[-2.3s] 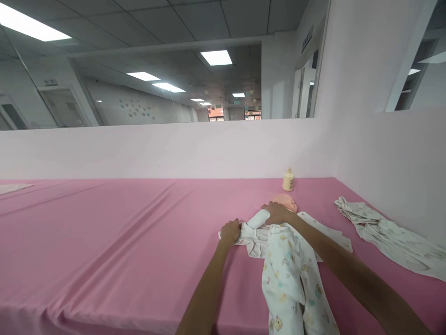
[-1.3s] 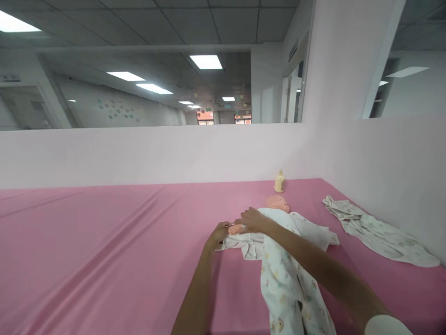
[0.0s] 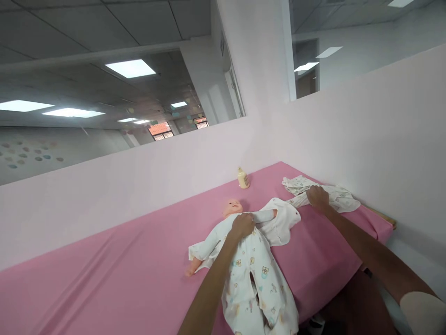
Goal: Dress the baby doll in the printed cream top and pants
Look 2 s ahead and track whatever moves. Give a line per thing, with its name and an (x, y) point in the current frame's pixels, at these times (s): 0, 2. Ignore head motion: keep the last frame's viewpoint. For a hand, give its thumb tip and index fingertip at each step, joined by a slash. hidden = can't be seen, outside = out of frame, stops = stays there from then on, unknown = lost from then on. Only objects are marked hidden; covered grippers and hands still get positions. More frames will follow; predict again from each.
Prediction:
printed cream baby top: (282, 219) (278, 229)
left hand: (252, 220)/(253, 222) (268, 211)/(267, 205)
right hand: (309, 192)/(309, 194) (284, 207)/(282, 208)

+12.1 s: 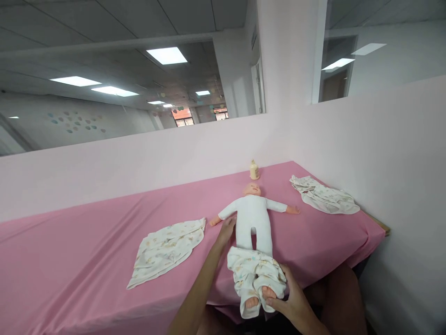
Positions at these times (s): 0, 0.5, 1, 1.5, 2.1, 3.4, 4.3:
cream pants with colorful print: (256, 276) (261, 280) (266, 282) (268, 294) (268, 318) (256, 192) (266, 202)
left hand: (238, 216)/(242, 218) (254, 302)/(246, 267) (264, 304)/(252, 274) (254, 307)/(250, 294) outside/(239, 305) (228, 145)/(231, 139) (264, 236)/(252, 202)
right hand: (269, 299)/(272, 264) (269, 293)/(271, 268) (269, 291)/(269, 272) (271, 289)/(272, 279) (302, 321)/(289, 295) (246, 144)/(252, 139) (255, 147)/(249, 139)

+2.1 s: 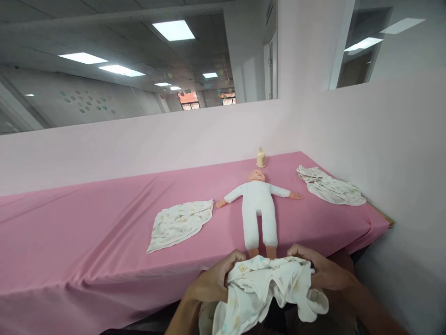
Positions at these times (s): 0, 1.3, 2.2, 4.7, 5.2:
cream pants with colorful print: (268, 286) (264, 177) (273, 187) (186, 192) (186, 192)
left hand: (241, 310)/(244, 271) (243, 125)/(246, 120) (273, 214)/(261, 185) (206, 205)/(198, 202) unknown
right hand: (301, 288)/(290, 267) (262, 125)/(267, 120) (272, 128)/(267, 119) (314, 192)/(314, 188) (307, 180)/(303, 179)

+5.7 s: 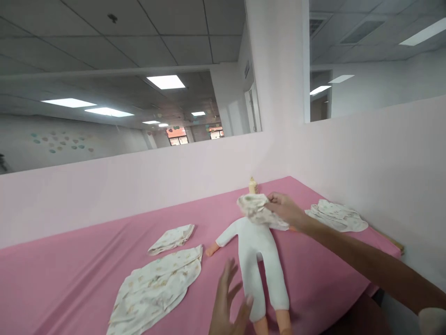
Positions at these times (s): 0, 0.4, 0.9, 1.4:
cream pants with green print: (259, 209) (275, 305) (257, 268) (259, 245)
left hand: (246, 283)/(229, 254) (252, 285)/(247, 254) (220, 247)/(223, 252) (222, 207)/(221, 203)
right hand: (264, 204)/(265, 206) (254, 285)/(268, 285) (282, 226)/(283, 233) (294, 188)/(294, 192)

